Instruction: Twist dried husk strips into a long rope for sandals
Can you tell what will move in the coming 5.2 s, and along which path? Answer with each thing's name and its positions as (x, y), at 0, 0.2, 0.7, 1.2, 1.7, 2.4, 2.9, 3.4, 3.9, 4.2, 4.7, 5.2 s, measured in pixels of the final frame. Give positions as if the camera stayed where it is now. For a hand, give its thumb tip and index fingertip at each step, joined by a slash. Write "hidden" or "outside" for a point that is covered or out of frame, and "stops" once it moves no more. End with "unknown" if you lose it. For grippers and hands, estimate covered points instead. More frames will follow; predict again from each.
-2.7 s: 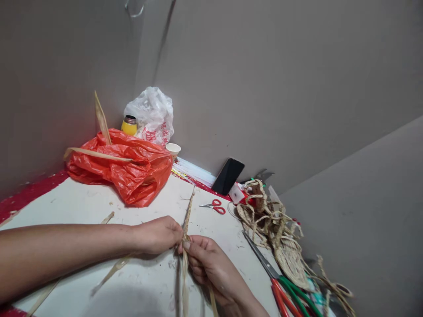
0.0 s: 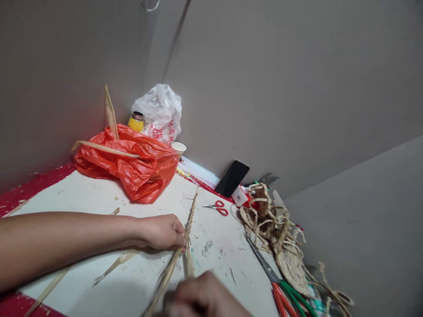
left hand: (187, 247)/(181, 253) (190, 246)/(182, 252) (191, 247)/(182, 251) (192, 244)/(183, 253) (183, 242)/(178, 249) (158, 310)/(159, 314) (188, 240)/(185, 250) (186, 243)/(180, 254) (187, 243)/(180, 252) (190, 242)/(180, 252) (195, 247)/(188, 253) (192, 247)/(186, 258)
right hand: (173, 286)/(189, 313) (194, 235)/(198, 254) (211, 225)/(218, 241) (189, 231)/(185, 247) (188, 235)/(195, 256) (186, 241)/(185, 254) (190, 239)/(188, 252) (184, 246)/(182, 260) (186, 244)/(184, 265) (174, 253)/(175, 275) (206, 233)/(205, 251) (188, 238)/(185, 262)

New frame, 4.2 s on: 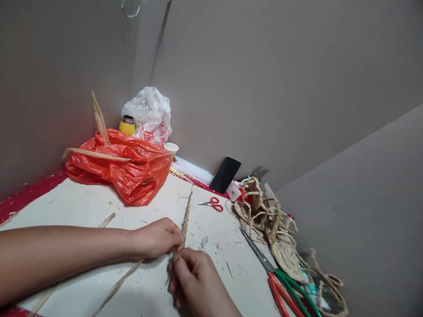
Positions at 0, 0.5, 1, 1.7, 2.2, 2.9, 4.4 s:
left hand: (186, 241)/(176, 251) (190, 245)/(184, 252) (187, 245)/(182, 257) (187, 246)/(180, 253) (180, 242)/(178, 254) (161, 308)/(158, 314) (181, 246)/(173, 255)
right hand: (170, 253)/(172, 274) (199, 230)/(200, 248) (183, 237)/(182, 260) (182, 244)/(183, 257) (182, 238)/(188, 255) (178, 241)/(178, 255) (173, 247)/(174, 277)

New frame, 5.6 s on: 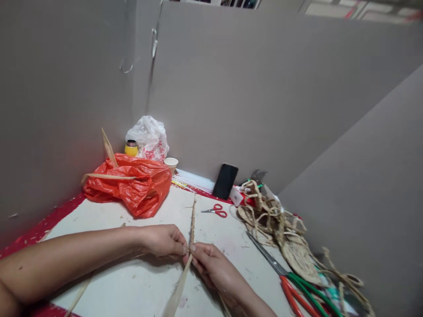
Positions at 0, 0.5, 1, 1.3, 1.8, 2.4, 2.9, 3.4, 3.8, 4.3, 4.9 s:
long dried husk strip: (86, 285) (86, 285) (126, 280) (157, 282) (148, 280) (138, 277) (145, 274) (144, 269) (140, 274) (126, 308) hidden
left hand: (193, 256)/(189, 267) (138, 222)/(131, 223) (152, 233)/(150, 232) (181, 253)/(183, 248) (183, 251)/(184, 252) (189, 254)/(189, 247) (193, 250)/(189, 250) (193, 247)/(187, 245) (187, 245)/(186, 248) (187, 257)/(188, 253) (194, 284)/(194, 250)

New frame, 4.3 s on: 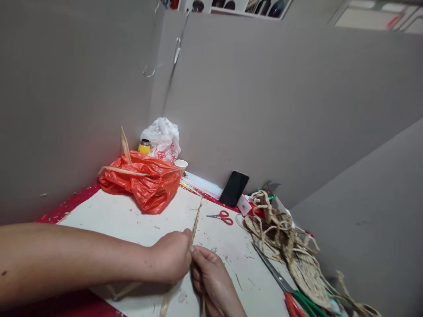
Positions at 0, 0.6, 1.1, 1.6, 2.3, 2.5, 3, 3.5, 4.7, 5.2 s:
left hand: (190, 252)/(190, 250) (195, 278)/(196, 247) (196, 250)/(194, 260) (189, 252)/(193, 262) (190, 248)/(190, 257) (198, 247)/(187, 254) (199, 250)/(191, 258) (198, 243)/(188, 250) (198, 247)/(193, 256) (203, 248)/(194, 259)
right hand: (189, 244)/(194, 262) (193, 244)/(196, 255) (192, 242)/(191, 256) (190, 246)/(191, 253) (191, 245)/(190, 238) (192, 245)/(191, 238) (193, 246)/(192, 235) (195, 244)/(193, 230) (196, 239)/(191, 233) (197, 240)/(194, 234)

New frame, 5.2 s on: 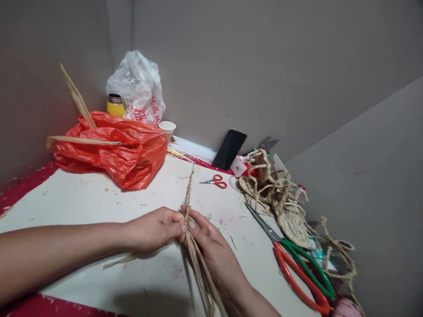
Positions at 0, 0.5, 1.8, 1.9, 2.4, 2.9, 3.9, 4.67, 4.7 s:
left hand: (196, 229)/(185, 241) (188, 231)/(183, 245) (190, 238)/(186, 248) (191, 237)/(187, 247) (191, 237)/(188, 251) (184, 235)/(177, 249) (182, 230)/(184, 232) (180, 235)/(176, 247) (180, 235)/(176, 246)
right hand: (188, 220)/(184, 209) (185, 229)/(181, 211) (184, 255)/(192, 272) (191, 241)/(194, 243) (189, 240)/(184, 253) (181, 229)/(194, 248) (183, 231)/(184, 243) (181, 237)/(185, 253) (181, 237)/(185, 254)

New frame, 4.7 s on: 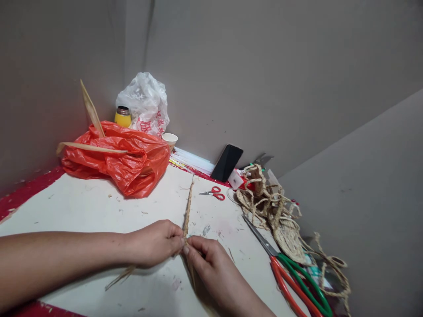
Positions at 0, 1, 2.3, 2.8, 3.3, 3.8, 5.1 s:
left hand: (182, 244)/(177, 255) (191, 247)/(182, 253) (177, 285)/(175, 280) (186, 249)/(183, 258) (174, 245)/(177, 257) (170, 257)/(175, 256) (179, 245)/(172, 253)

